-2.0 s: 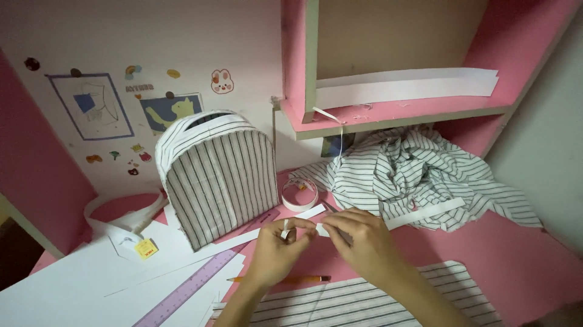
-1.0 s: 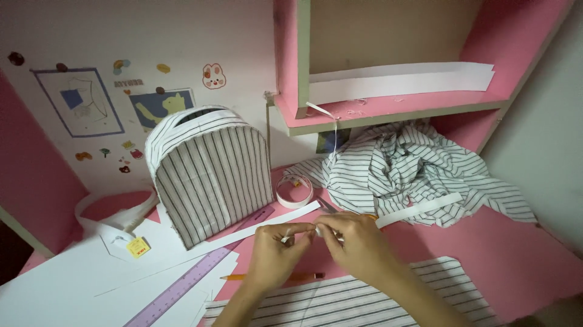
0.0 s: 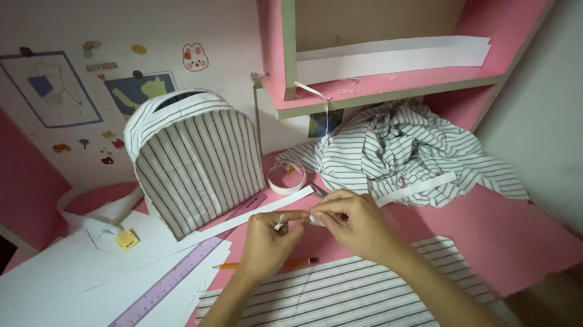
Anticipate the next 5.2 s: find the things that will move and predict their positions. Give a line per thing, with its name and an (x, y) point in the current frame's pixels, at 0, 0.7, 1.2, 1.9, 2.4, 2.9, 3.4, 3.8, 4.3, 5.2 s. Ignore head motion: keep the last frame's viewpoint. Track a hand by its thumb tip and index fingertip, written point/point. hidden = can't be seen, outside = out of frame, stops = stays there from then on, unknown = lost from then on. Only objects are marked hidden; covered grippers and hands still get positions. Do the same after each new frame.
long white adhesive paper strip: (384, 200) (385, 202) (386, 201) (386, 201) (383, 202) (382, 203) (382, 204) (357, 206) (354, 198) (341, 201)
thin white tape backing strip: hidden hidden hidden hidden hidden hidden hidden (350, 190) (442, 171) (374, 193)
thin white tape backing strip: (279, 223) (282, 224) (282, 224) (283, 223) (281, 223) (281, 222) (278, 220) (259, 210) (220, 198) (210, 199)
left hand: (302, 221)/(313, 216) (304, 225)/(313, 218) (304, 225)/(314, 218) (303, 226)/(316, 221) (300, 225)/(314, 220) (303, 231)/(308, 222) (299, 228)/(305, 220) (288, 213)/(289, 205) (252, 194)/(252, 193) (240, 198)/(240, 198)
right hand: (317, 218)/(309, 212) (314, 219)/(309, 214) (314, 218)/(308, 214) (320, 217)/(314, 215) (317, 222)/(310, 213) (322, 215)/(312, 212) (320, 213)/(314, 207) (368, 179)/(361, 179) (443, 174)/(444, 168) (363, 195)/(353, 188)

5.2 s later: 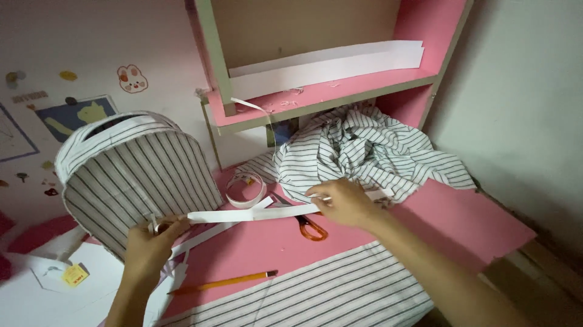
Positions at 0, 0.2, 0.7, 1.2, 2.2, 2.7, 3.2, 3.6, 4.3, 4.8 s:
long white adhesive paper strip: (291, 211) (284, 212) (288, 221) (286, 217) (278, 216) (277, 213) (277, 218) (280, 221) (279, 207) (291, 215)
thin white tape backing strip: (324, 199) (307, 209) (306, 212) (305, 206) (327, 224) (329, 225) (332, 220) (307, 211) (356, 215) (453, 186)
thin white tape backing strip: (153, 223) (154, 223) (149, 225) (148, 226) (144, 224) (143, 224) (141, 224) (141, 225) (137, 227) (144, 229)
left hand: (186, 219)/(188, 219) (184, 220)/(187, 217) (178, 217)/(182, 218) (178, 218)/(181, 217) (180, 217)/(180, 220) (179, 215)/(179, 220) (177, 217)/(177, 224) (177, 218)/(178, 220) (167, 218)/(168, 221) (173, 229)/(173, 228)
right hand: (314, 202)/(304, 196) (301, 213)/(289, 206) (301, 221)/(296, 224) (301, 220)/(300, 222) (299, 218)/(290, 218) (299, 213)/(289, 213) (305, 207)/(292, 203) (292, 222)/(292, 216) (342, 203)/(338, 198) (475, 180)/(473, 187)

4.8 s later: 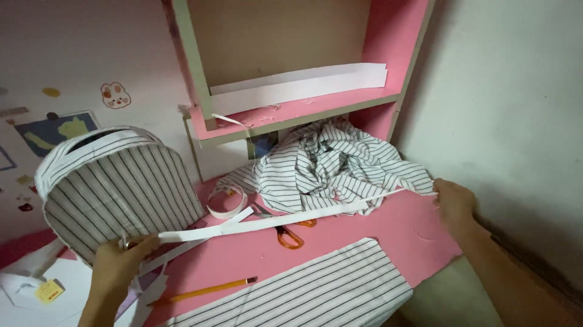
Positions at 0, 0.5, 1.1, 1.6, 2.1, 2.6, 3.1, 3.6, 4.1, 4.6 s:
long white adhesive paper strip: (271, 223) (273, 242) (270, 253) (283, 250) (301, 247) stops
thin white tape backing strip: (417, 192) (440, 200) (292, 111) (252, 107) (230, 111) stops
thin white tape backing strip: (125, 241) (126, 249) (123, 253) (121, 255) (170, 203) (270, 112) (278, 110) (253, 107) stops
left hand: (155, 240)/(155, 240) (158, 257)/(139, 265) (142, 264)/(125, 277) (145, 245)/(131, 261) (168, 177)/(176, 202) (283, 79)/(272, 78) (289, 86)/(290, 94) (230, 102)/(240, 106) (271, 125)/(273, 125) (231, 256)/(238, 239)
right hand: (435, 186)/(434, 192) (446, 145)/(446, 148) (258, 40)/(265, 46) (241, 77)/(228, 69) (368, 168)/(367, 163) (366, 173)/(364, 170) (364, 176)/(360, 173) (364, 179)/(361, 175) (363, 173)/(365, 166) (381, 250)/(374, 234)

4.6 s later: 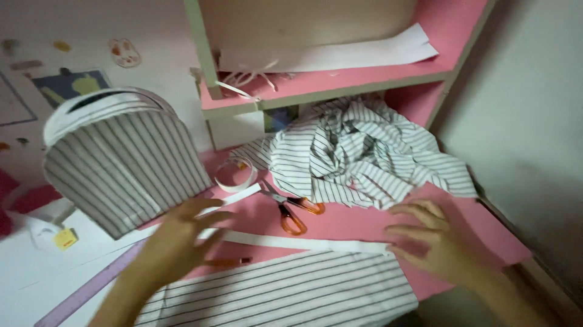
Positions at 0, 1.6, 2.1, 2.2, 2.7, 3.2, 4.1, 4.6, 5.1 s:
long white adhesive paper strip: (296, 243) (265, 267) (275, 260) (276, 258) (289, 271) (292, 278) (290, 283) (283, 261) (266, 254)
left hand: (225, 234)/(234, 218) (163, 286)/(167, 277) unknown
right hand: (390, 254)/(384, 236) (372, 246)/(373, 248) (370, 236)/(372, 237) (370, 234)/(371, 238) (370, 231)/(372, 239) (369, 229)/(370, 235) (369, 228)/(371, 236) (370, 231)/(372, 235) (371, 233)/(376, 239)

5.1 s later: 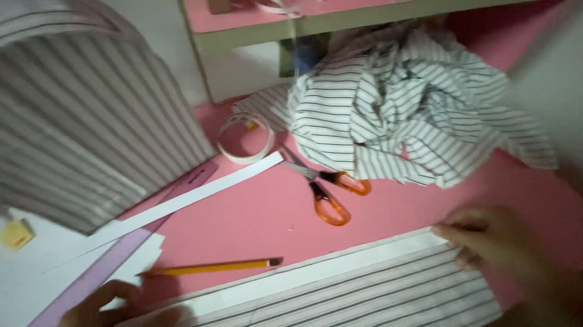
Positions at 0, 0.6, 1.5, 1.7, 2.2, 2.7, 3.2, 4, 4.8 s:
long white adhesive paper strip: (305, 275) (303, 276) (308, 276) (306, 277) (299, 282) (302, 283) (297, 279) (302, 277) (310, 289)
left hand: (193, 311)/(147, 319) (178, 315)/(137, 320) (174, 318)/(148, 320) (166, 319)/(137, 324) (166, 321)/outside (173, 307)/(143, 321) (174, 310)/outside (172, 305)/(133, 325) (151, 320)/(157, 256)
right hand: (435, 228)/(440, 235) (437, 229)/(439, 234) (435, 228)/(443, 232) (435, 227)/(445, 236) (432, 234)/(439, 239) (354, 316)/(350, 260) (365, 285)/(420, 232) (345, 298)/(384, 242) (340, 308)/(390, 244)

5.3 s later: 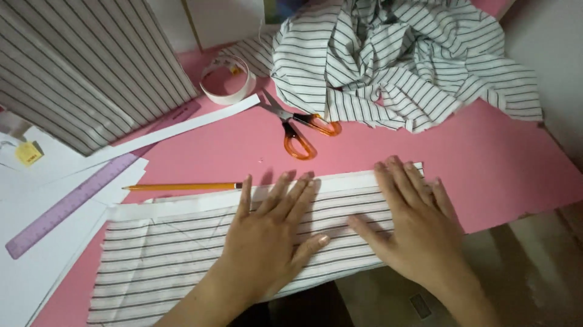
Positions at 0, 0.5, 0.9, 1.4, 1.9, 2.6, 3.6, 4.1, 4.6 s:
long white adhesive paper strip: (269, 194) (284, 193) (272, 195) (252, 201) (241, 197) (237, 196) (248, 199) (255, 193) (262, 191)
left hand: (327, 238)/(316, 180) (304, 248)/(276, 187) (265, 245)/(226, 196) (80, 229)/(64, 198) (83, 206)/(104, 220) (99, 215)/(105, 216) (133, 241)/(116, 192) (297, 265)/(305, 190) (230, 260)/(243, 200)
right hand: (349, 220)/(378, 161) (359, 221)/(392, 161) (357, 218)/(391, 162) (223, 232)/(206, 194) (155, 254)/(149, 204) (161, 255)/(142, 213) (159, 251)/(145, 200) (377, 214)/(385, 161) (387, 214)/(398, 165)

